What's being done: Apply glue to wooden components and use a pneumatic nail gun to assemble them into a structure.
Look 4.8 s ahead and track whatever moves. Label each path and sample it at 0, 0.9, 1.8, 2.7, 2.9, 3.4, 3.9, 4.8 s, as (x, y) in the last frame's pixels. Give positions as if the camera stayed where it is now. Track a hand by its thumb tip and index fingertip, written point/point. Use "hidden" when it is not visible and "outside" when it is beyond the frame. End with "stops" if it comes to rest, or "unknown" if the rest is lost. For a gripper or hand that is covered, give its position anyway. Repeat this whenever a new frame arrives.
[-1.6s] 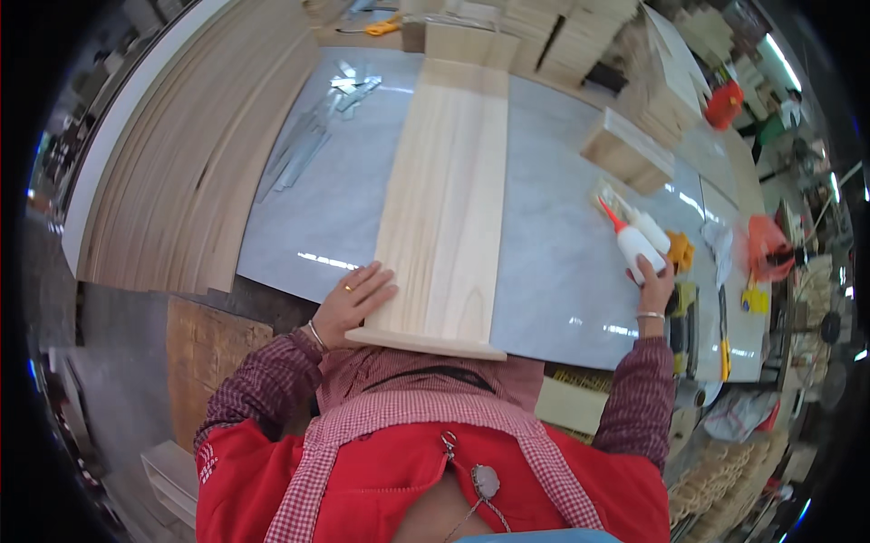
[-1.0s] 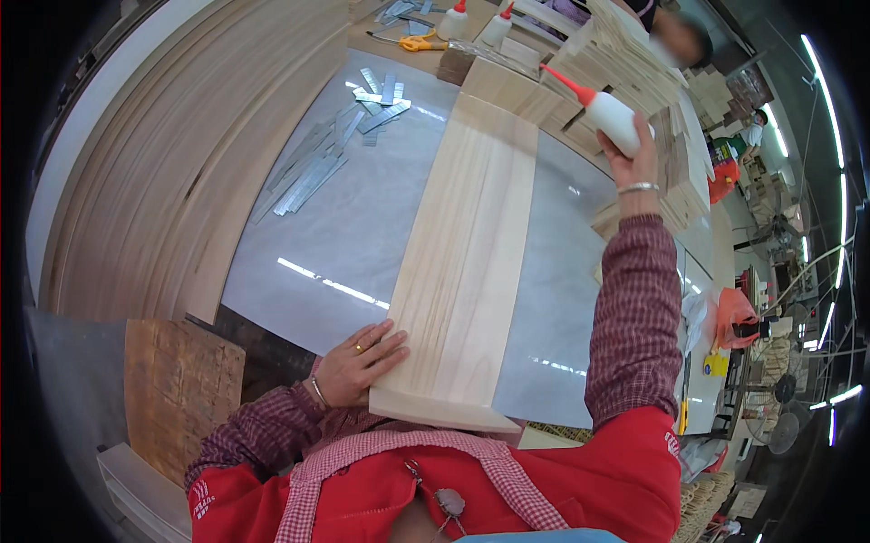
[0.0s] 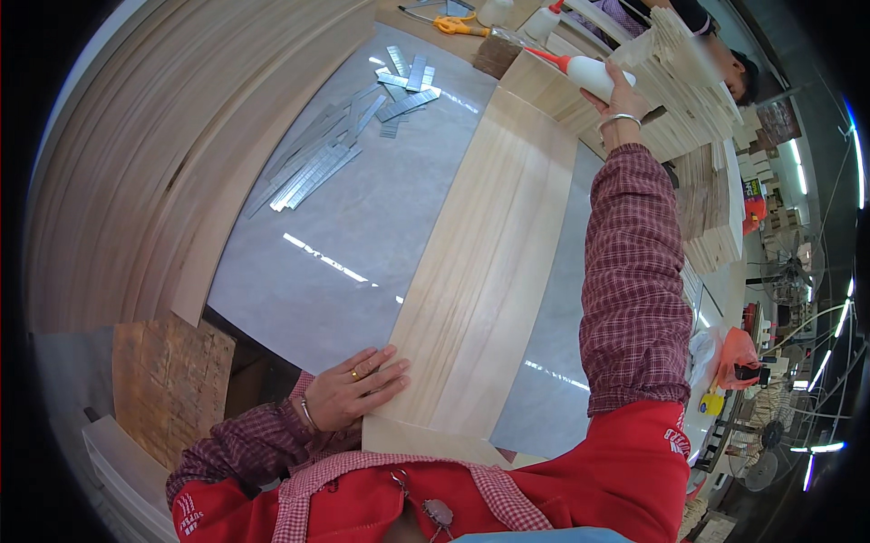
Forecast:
white glue bottle with red nozzle: (608, 89) (615, 99) (655, 142) (687, 281) (611, 375) (538, 404) (546, 407) (591, 433)

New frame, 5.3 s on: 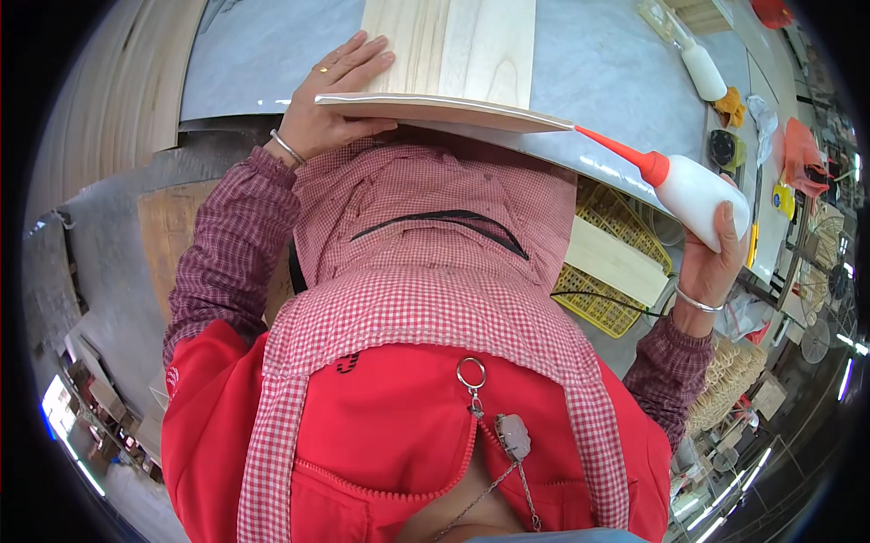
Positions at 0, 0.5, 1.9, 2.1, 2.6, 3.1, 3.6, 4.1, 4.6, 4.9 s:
white glue bottle with red nozzle: (695, 194) (695, 127) (701, 98) (704, 108) (726, 126) (725, 143) stops
left hand: (393, 124)/(400, 58) (353, 164)/(349, 89) unknown
right hand: (725, 201)/(720, 176) (743, 167)/(722, 143) (716, 157)/(723, 142) (712, 176)/(721, 159) (715, 195)/(728, 169) unknown

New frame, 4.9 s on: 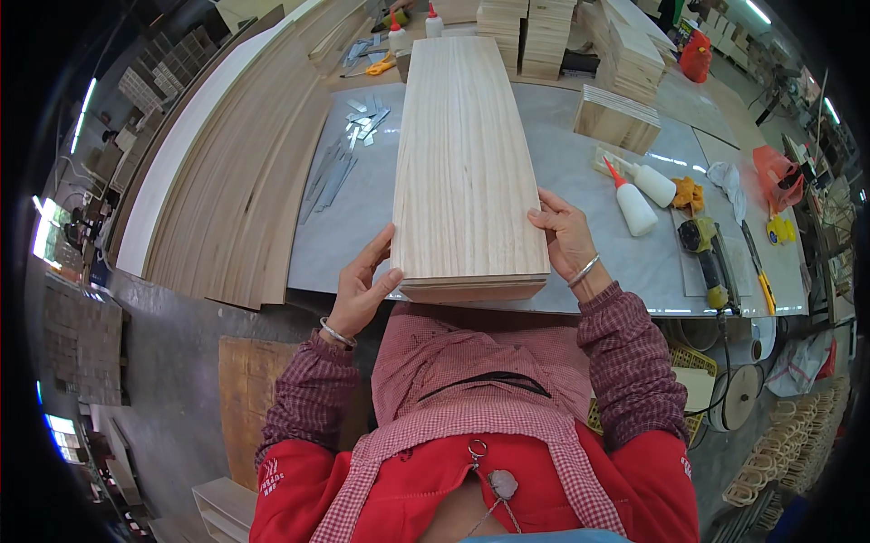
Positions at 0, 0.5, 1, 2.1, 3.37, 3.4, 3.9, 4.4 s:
long pale wooden board: (465, 152) (465, 165) (468, 214) (471, 218) (469, 233) stops
left hand: (401, 274)/(392, 229) (402, 275)/(396, 234) (421, 291)/(408, 239) unknown
right hand: (532, 217)/(528, 189) (534, 219)/(530, 192) (536, 213)/(535, 193) (535, 214)/(536, 194) (538, 280)/(532, 262) (538, 280)/(533, 262) (540, 280)/(545, 257) (544, 287)/(550, 275)

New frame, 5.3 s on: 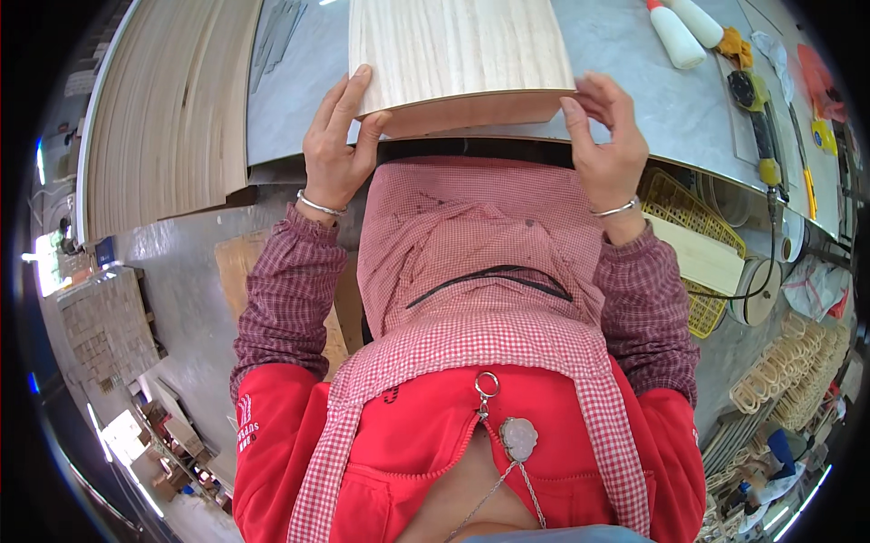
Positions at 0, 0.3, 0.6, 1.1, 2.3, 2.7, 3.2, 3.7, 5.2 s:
long pale wooden board: (458, 41) (458, 47) (479, 46) (480, 42) (474, 39) (477, 58) (490, 65) (486, 66) (478, 42)
left hand: (388, 113)/(371, 72) (414, 109)/(405, 60) (476, 104)/(479, 51) (480, 106)/(485, 55) (463, 105)/(471, 59) (464, 103)/(470, 58) (471, 90)/(465, 48) (486, 81)/(488, 24) (475, 114)/(483, 66)
right hand: (565, 102)/(573, 83) (556, 102)/(552, 73) (557, 101)/(549, 74) (562, 105)/(553, 78) (674, 115)/(676, 93) (754, 132)/(768, 123) (564, 111)/(553, 72) (559, 101)/(547, 79) (576, 114)/(554, 81)

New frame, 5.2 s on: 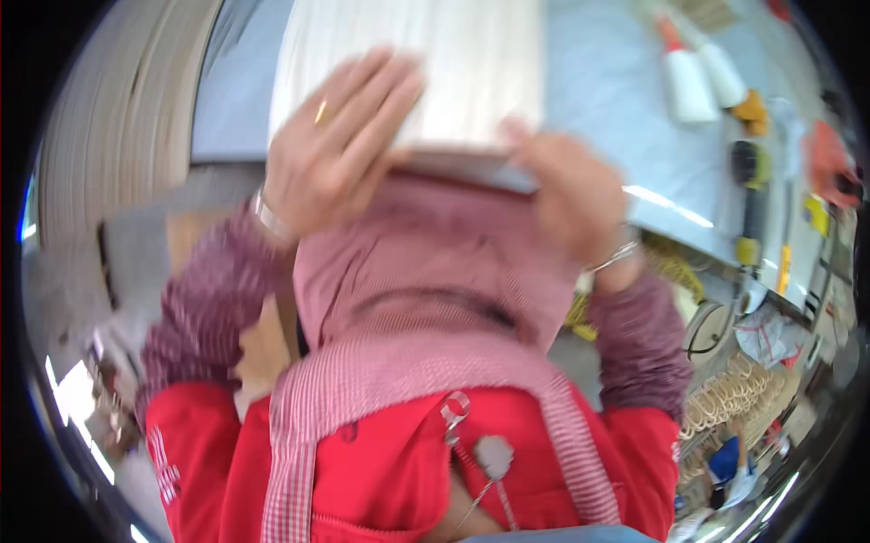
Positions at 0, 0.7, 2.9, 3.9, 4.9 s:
long pale wooden board: (428, 54) outside hidden (550, 68) (488, 56)
yellow-green pneumatic nail gun: (752, 183) (752, 183) (706, 360) (736, 403) hidden
left hand: (416, 135)/(433, 80) (382, 160)/(392, 99) unknown
right hand: (532, 167)/(511, 130) (715, 159)/(743, 142) (697, 333)/(685, 380) (724, 366)/(697, 421) unknown

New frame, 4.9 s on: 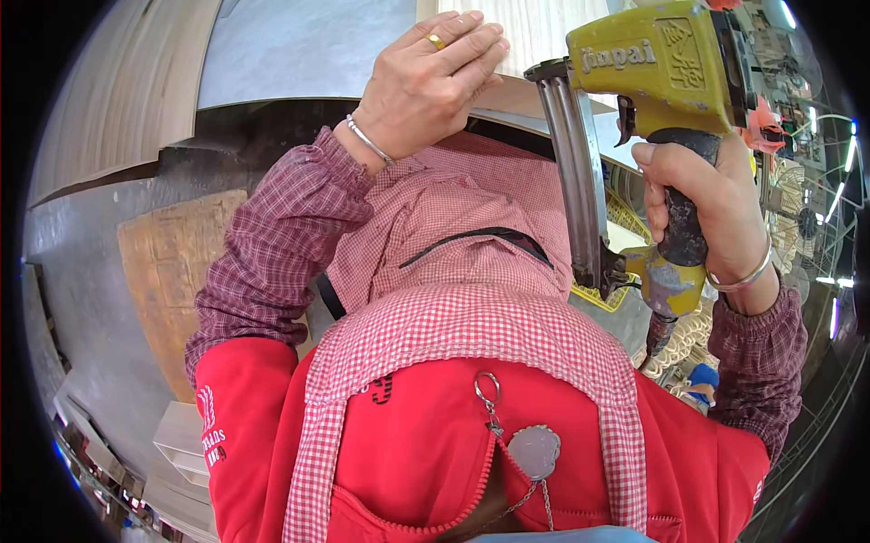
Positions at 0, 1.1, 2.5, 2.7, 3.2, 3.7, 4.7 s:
long pale wooden board: (523, 30) (515, 7) (520, 13) (522, 13) (518, 3) outside (524, 18)
yellow-green pneumatic nail gun: hidden (653, 124) (669, 140) (673, 138) (659, 118) (635, 97) (703, 144)
left hand: (490, 62)/(511, 42) (450, 49)/(471, 30) (467, 72)/(487, 40) (468, 65)/(485, 33) (468, 68)/(489, 38) (475, 68)/(501, 38) (465, 102)/(478, 50)

